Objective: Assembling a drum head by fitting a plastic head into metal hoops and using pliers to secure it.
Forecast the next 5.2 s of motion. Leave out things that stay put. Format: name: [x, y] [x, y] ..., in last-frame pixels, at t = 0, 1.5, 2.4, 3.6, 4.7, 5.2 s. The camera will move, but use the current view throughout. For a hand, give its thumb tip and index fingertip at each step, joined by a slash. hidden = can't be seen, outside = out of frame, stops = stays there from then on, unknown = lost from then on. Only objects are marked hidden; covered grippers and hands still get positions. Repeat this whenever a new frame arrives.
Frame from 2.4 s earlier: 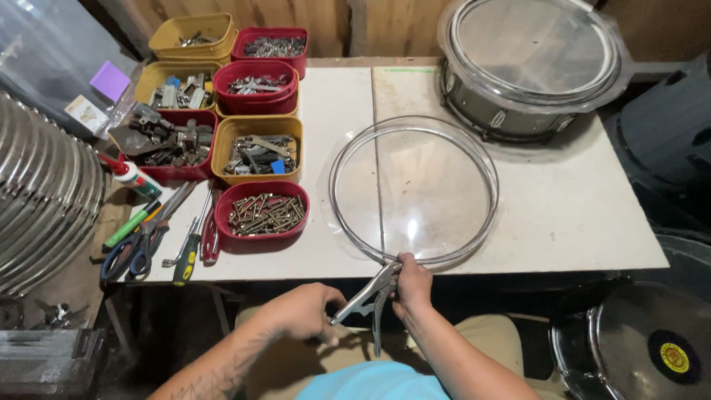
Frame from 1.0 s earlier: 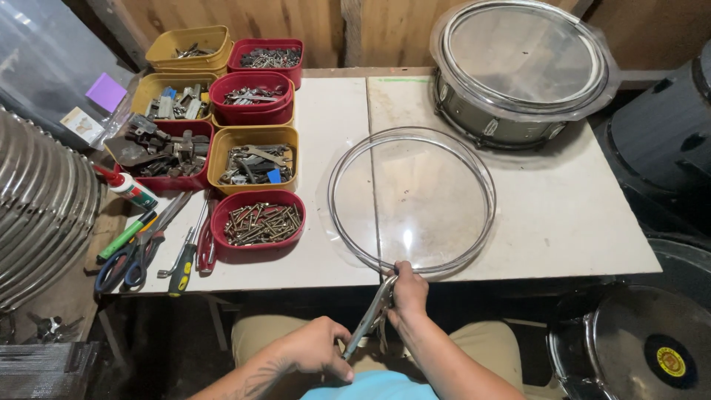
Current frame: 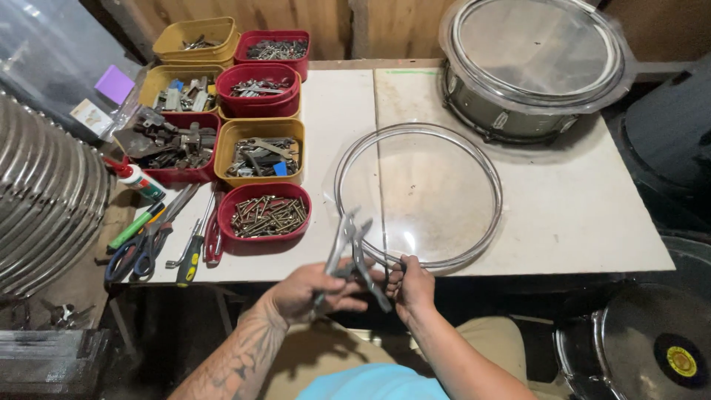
silver locking pliers: [351, 256] [380, 282] [376, 293] [366, 310] [367, 311] [356, 307]
left hand: [347, 286]/[373, 264] [369, 313]/[373, 305] [361, 325]/[355, 318] [326, 337]/[316, 342] [356, 344]/[341, 324] [329, 332]/[356, 330]

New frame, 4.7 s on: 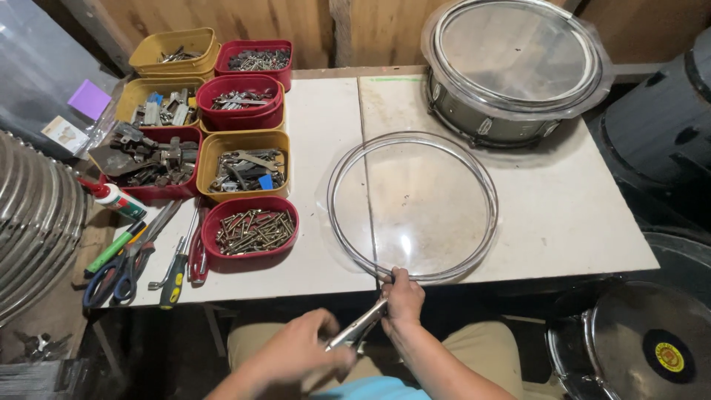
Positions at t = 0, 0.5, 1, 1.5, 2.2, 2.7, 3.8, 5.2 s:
clear drum head with metal hoops: [412, 208] [412, 208] [409, 207] [408, 206] [408, 204] [406, 201] [404, 205] [381, 168]
silver locking pliers: [360, 326] [348, 324] [366, 298] [368, 299] [371, 299] [367, 298] [367, 297] [362, 260]
left hand: [349, 363]/[334, 342] [321, 352]/[349, 347] [363, 325]/[362, 325] [370, 323]/[361, 322] [374, 319]/[362, 320] [368, 320]/[361, 323] [365, 318]/[362, 322] [366, 274]/[362, 279]
right hand: [396, 268]/[385, 280] [396, 267]/[387, 278] [396, 266]/[390, 281] [396, 266]/[389, 280] [392, 268]/[386, 284] [464, 287]/[465, 303] [481, 230]/[486, 232] [462, 183]/[462, 187]

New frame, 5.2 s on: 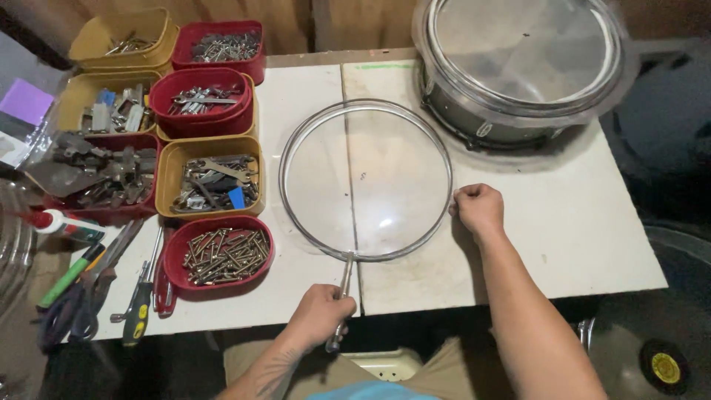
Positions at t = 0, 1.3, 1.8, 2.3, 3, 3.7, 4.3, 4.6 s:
silver locking pliers: [343, 292] [357, 281] [356, 281] [357, 284] stops
red-handled pliers: [163, 280] [163, 280] [163, 280] [156, 261] [140, 273] [150, 254] [150, 250] [129, 248]
black and yellow screwdriver: [141, 304] [141, 304] [141, 304] [137, 313] [131, 326] hidden hidden hidden
tool with translucent red handle: [164, 301] [164, 301] hidden hidden hidden [163, 312] [180, 310] [180, 310]
left hand: [348, 308]/[343, 314] [357, 281]/[354, 314] [147, 296]/[142, 281] [160, 280]/[152, 278] [121, 296]/[126, 297] [149, 280]/[141, 282] [159, 277]/[129, 264] [131, 272]/[109, 281]
right hand: [457, 192]/[457, 196] [343, 345]/[340, 342] [343, 339]/[350, 340] [345, 342]/[354, 342] [348, 342]/[358, 341] [348, 342]/[356, 340] [348, 345]/[357, 343] [345, 344]/[357, 349]

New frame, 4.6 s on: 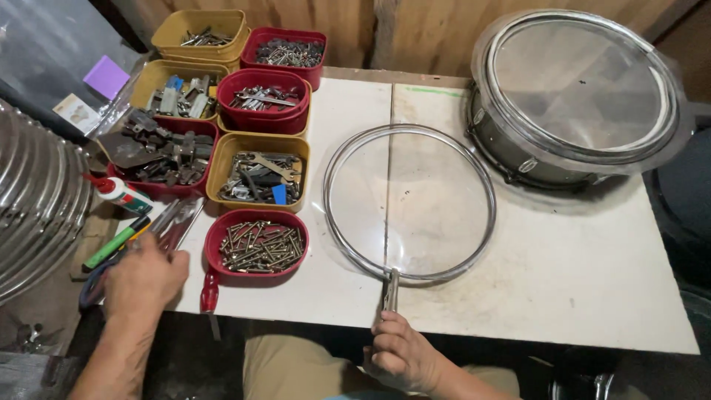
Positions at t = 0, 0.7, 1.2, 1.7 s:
silver locking pliers: [390, 298] [369, 303] [363, 306] [362, 308]
red-handled pliers: [178, 226] [325, 303] [332, 305] [338, 300]
left hand: [175, 248]/[153, 254] [326, 337]/[316, 341] [315, 347]/[329, 331] [320, 348]/[334, 327]
right hand: [368, 353]/[381, 360] [335, 364]/[341, 368] [327, 371]/[337, 375] [329, 374]/[331, 380]

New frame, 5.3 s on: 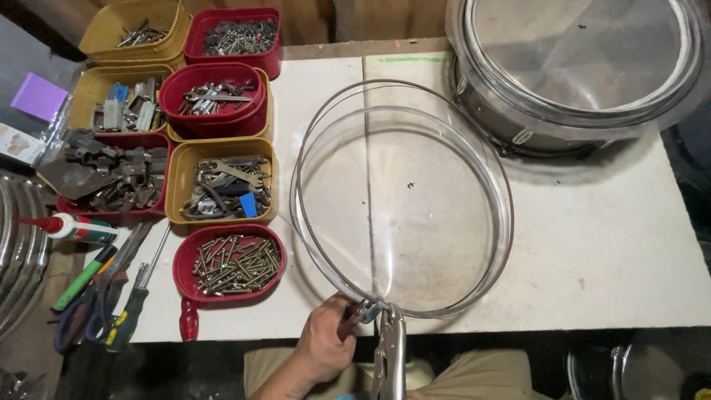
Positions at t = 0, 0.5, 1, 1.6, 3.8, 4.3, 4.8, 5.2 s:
clear drum head with metal hoops: [402, 203] [401, 196] [396, 207] [397, 209] [391, 212] [390, 212] [403, 207] [402, 203]
silver locking pliers: hidden [385, 341] [366, 333] [366, 333] hidden hidden [408, 340] [418, 336]
left hand: [343, 331]/[354, 317] [343, 336]/[355, 314] [322, 371]/[335, 353] [327, 368]/[334, 357] [348, 341]/[359, 321] [346, 339]/[350, 329] [353, 337]/[352, 302] [334, 356]/[331, 314]

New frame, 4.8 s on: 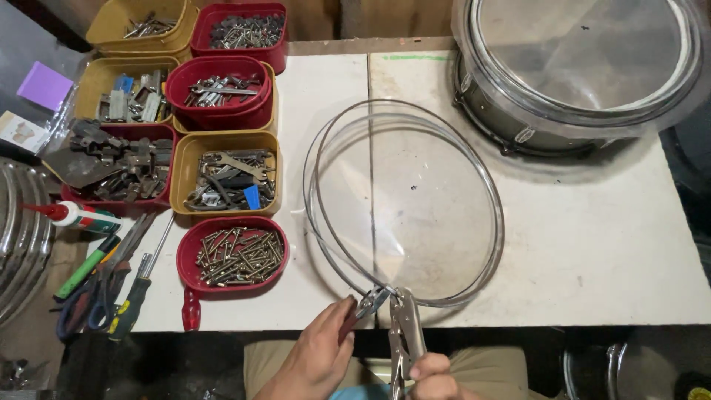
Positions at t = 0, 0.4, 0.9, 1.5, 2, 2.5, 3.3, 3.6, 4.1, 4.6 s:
clear drum head with metal hoops: [403, 204] [402, 200] [406, 204] [420, 207] [420, 208] [419, 214] [414, 210] stops
silver locking pliers: [405, 337] [416, 332] [403, 336] [371, 317] [370, 315] [359, 334] [305, 322] [298, 338] [334, 329] [320, 310]
red-handled pliers: [359, 311] [342, 321] [344, 316] [316, 308] [303, 297] [294, 303] stops
left hand: [351, 334]/[351, 298] [331, 351]/[329, 310] [334, 346]/[336, 309] [313, 341]/[321, 322] [301, 340]/[293, 297] [354, 323]/[356, 349] [294, 358]/[328, 305] [289, 373]/[321, 329] [331, 385]/[344, 352] [322, 353]/[337, 324]
right hand: [427, 378]/outside [431, 378]/outside outside [333, 369]/[348, 388] [331, 370]/[336, 385] [338, 371]/[323, 381] [402, 303]/[403, 312] [397, 293]/[400, 296] [396, 285]/[390, 292] [470, 284]/[469, 287]

